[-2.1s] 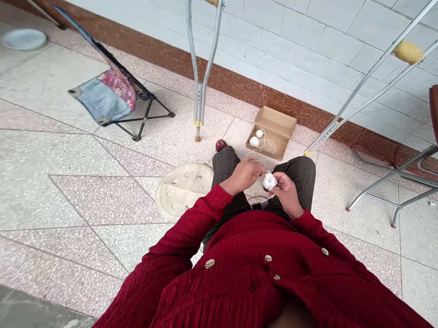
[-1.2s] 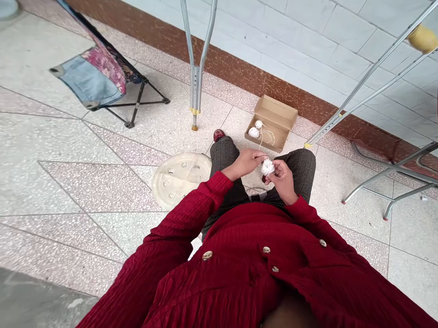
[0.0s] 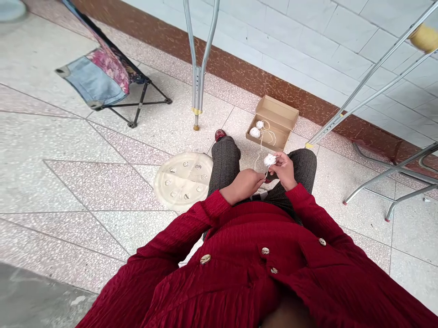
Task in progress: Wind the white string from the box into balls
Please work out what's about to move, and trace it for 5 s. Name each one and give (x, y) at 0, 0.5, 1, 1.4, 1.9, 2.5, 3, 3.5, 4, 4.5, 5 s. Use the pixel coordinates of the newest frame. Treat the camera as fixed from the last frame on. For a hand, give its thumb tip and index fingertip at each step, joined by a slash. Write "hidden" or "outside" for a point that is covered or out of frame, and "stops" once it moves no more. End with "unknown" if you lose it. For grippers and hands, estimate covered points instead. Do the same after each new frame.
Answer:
white string ball: (270, 160) (268, 170) (275, 152) (268, 172) (267, 167) (273, 163) (265, 171) (274, 156) (269, 171) (268, 168) (274, 165)
left hand: (264, 179)/(261, 185) (269, 159)/(266, 167) (268, 178)/(264, 185) (266, 163)/(264, 167) (262, 154)/(263, 158) (265, 169)/(265, 173) (260, 170)/(265, 174) (268, 181)/(263, 188) (266, 161)/(264, 169) (267, 157)/(263, 167) (267, 173)/(266, 179)
right hand: (269, 166)/(274, 157) (265, 174)/(270, 164) (274, 157)/(281, 150) (265, 178)/(270, 167) (265, 174)/(269, 162) (271, 169)/(274, 159) (263, 178)/(267, 165) (271, 163)/(277, 153) (268, 175)/(268, 165) (270, 173)/(268, 165) (272, 169)/(274, 160)

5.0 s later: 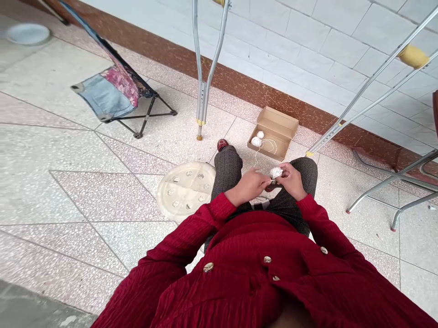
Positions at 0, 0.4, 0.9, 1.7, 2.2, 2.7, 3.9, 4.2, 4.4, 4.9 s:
white string ball: (276, 173) (275, 170) (269, 178) (273, 176) (268, 185) (267, 187) (264, 185) (258, 181) (234, 176) (263, 176)
left hand: (270, 182)/(268, 187) (269, 171)/(268, 180) (266, 170)/(265, 175) (267, 182)/(265, 188) (265, 177)/(260, 186) (263, 192)/(262, 201) (258, 192)/(257, 200) (258, 190)/(257, 196) (252, 181)/(253, 186) (260, 194)/(258, 203)
right hand: (274, 178)/(276, 168) (275, 176)/(276, 165) (268, 182)/(270, 171) (274, 182)/(272, 173) (267, 191)/(269, 182) (266, 189)/(266, 181) (263, 188)/(261, 181) (256, 183)/(255, 174) (234, 181)/(229, 170) (262, 179)/(261, 170)

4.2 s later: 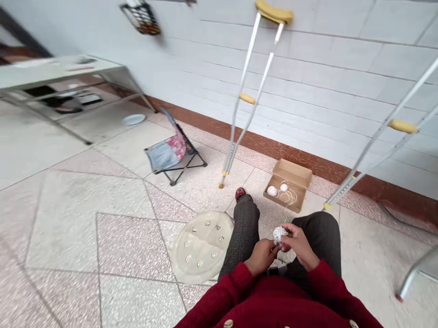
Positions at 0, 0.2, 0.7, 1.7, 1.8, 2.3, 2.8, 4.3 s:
white string ball: (280, 235) (257, 228) (285, 230) (292, 210) (297, 212) (304, 210) (304, 204) (293, 225)
left hand: (280, 246)/(279, 254) (274, 235)/(275, 241) (282, 251)/(280, 264) (289, 233)/(285, 237) (292, 236)/(289, 235) (292, 234)/(289, 234) (290, 241)/(288, 236) (292, 225)/(289, 227)
right hand: (278, 238)/(277, 227) (257, 234)/(253, 222) (284, 233)/(283, 222) (288, 215)/(289, 202) (293, 217)/(295, 204) (300, 215)/(302, 201) (301, 209)/(302, 197) (289, 231)/(293, 222)

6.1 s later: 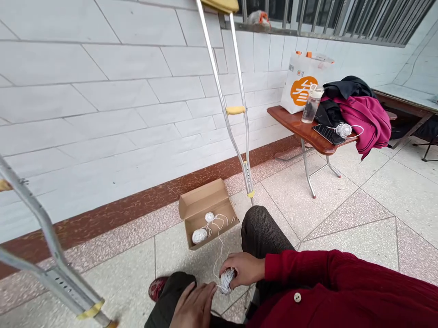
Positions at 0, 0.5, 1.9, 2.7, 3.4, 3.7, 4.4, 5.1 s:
white string ball: (227, 280) (215, 280) hidden (217, 275) (228, 247) (229, 233) (257, 181) (236, 211)
left hand: (210, 298)/(217, 287) (217, 286)/(222, 299) (229, 293)/(232, 311) (222, 287)/(224, 305) (226, 300)/(230, 311) (199, 283)/(203, 277) (195, 279)/(202, 279) unknown
right hand: (227, 292)/(219, 281) (214, 292)/(209, 274) unknown

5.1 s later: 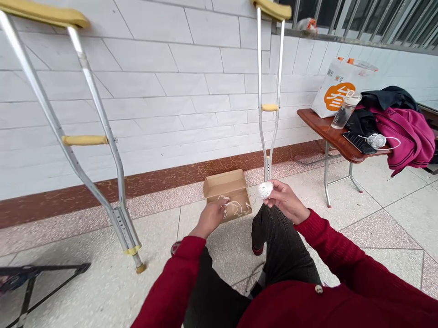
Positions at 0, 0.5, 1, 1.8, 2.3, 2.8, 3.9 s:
white string ball: (265, 190) (252, 209) (247, 255) (249, 221) (252, 224) (249, 259) (243, 234)
right hand: (264, 196)/(264, 188) (250, 215)/(252, 204) (248, 262)/(243, 250) (247, 226)/(248, 223) (254, 229)/(249, 220) (250, 273)/(245, 255) (242, 241)/(240, 227)

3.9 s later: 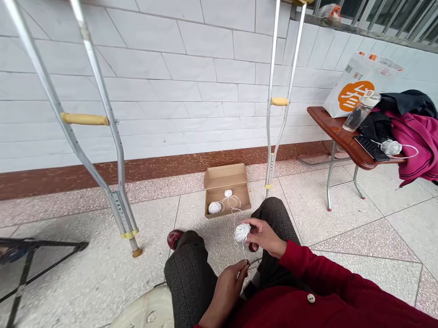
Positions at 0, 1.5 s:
white string ball: (242, 232) (251, 211)
right hand: (240, 240)/(239, 225) (247, 219)/(248, 204)

